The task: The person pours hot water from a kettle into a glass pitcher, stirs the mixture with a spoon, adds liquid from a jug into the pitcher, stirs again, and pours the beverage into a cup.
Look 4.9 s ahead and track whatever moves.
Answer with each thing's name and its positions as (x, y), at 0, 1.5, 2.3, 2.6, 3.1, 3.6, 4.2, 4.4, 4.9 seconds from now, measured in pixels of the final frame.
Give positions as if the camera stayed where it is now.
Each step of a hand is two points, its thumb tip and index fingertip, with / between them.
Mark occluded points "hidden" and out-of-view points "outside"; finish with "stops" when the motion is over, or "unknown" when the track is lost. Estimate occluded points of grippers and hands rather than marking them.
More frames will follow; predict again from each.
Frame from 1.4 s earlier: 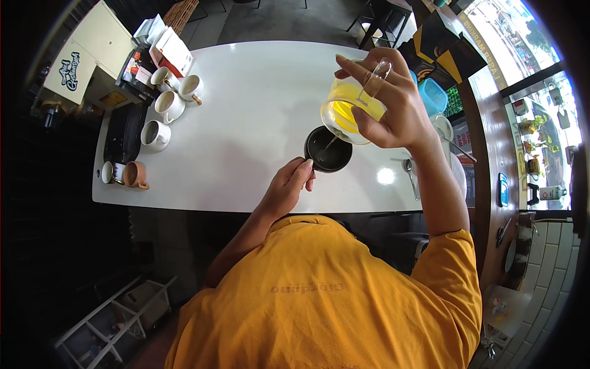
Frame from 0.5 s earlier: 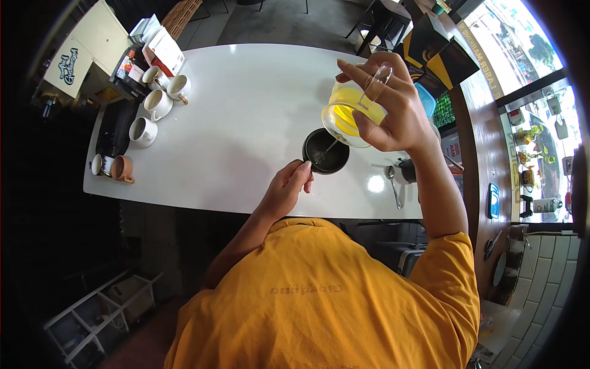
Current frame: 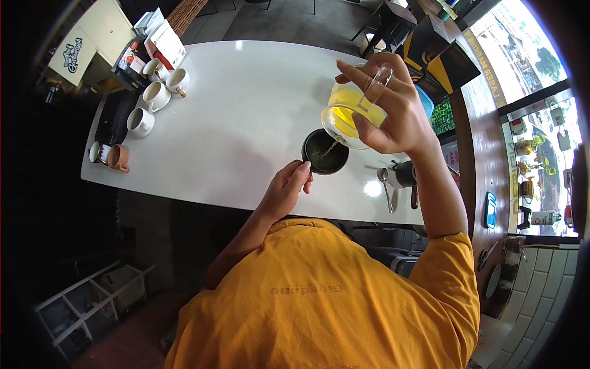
clear glass pitcher: (357, 106) (312, 99) (298, 97) (305, 97) (325, 102) (335, 108) (332, 112) (324, 110) (306, 103)
black cup: (324, 151) (294, 149) (285, 145) (290, 146) (301, 149) (310, 147) (306, 148) (303, 149) (291, 155)
left hand: (305, 165)/(310, 181) (271, 159)/(276, 178) (260, 155)/(267, 174) (266, 157)/(272, 175) (278, 159)/(285, 179) (286, 155)/(291, 179) (283, 155)/(285, 179) (280, 156)/(284, 179) (270, 161)/(270, 183)
right hand: (360, 118)/(355, 89) (316, 110)/(295, 63) (303, 109)/(283, 58) (309, 111)/(289, 61) (329, 116)/(310, 70) (339, 118)/(319, 73) (333, 121)/(313, 74) (327, 120)/(305, 69) (310, 114)/(285, 56)

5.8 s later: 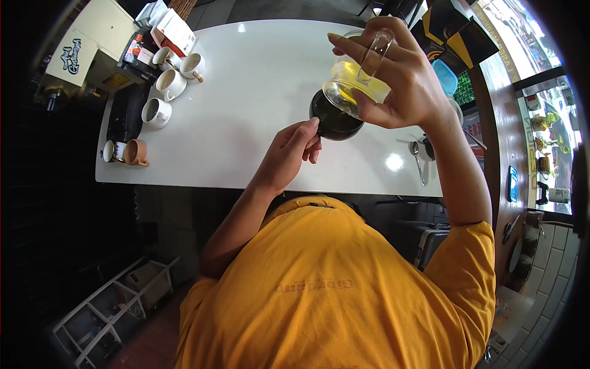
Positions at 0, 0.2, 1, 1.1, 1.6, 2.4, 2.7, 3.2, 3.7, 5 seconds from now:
clear glass pitcher: (360, 76) (361, 70) (370, 60) (376, 50) (369, 70) (377, 54) (376, 58) (371, 70) (376, 70) (371, 61)
black cup: (336, 114) (336, 114) (339, 108) (338, 110) (344, 110) (349, 108) (348, 107) (351, 107) (350, 108) (348, 102)
left hand: (312, 119)/(311, 147) (311, 120)/(308, 146) (314, 115)/(310, 140) (314, 116)/(311, 140) (320, 114)/(321, 140) (325, 112)/(324, 138) (325, 111)/(322, 137) (329, 110)/(325, 136) (328, 111)/(325, 137) (327, 108)/(325, 131)
right hand: (360, 88)/(332, 41) (363, 83)/(334, 36) (368, 75)/(344, 23) (371, 67)/(354, 11) (372, 82)/(343, 37) (381, 72)/(352, 22) (379, 74)/(350, 30) (378, 94)/(355, 58) (382, 93)/(360, 60) (377, 87)/(356, 52)

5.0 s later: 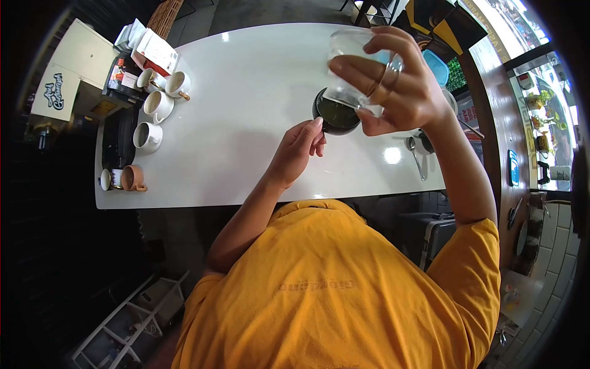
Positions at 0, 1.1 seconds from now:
clear glass pitcher: (357, 70) (393, 114)
black cup: (337, 111) (317, 106)
left hand: (316, 120)/(317, 143) (300, 118)/(302, 134)
right hand: (365, 97)/(339, 62) (415, 111)/(418, 98)

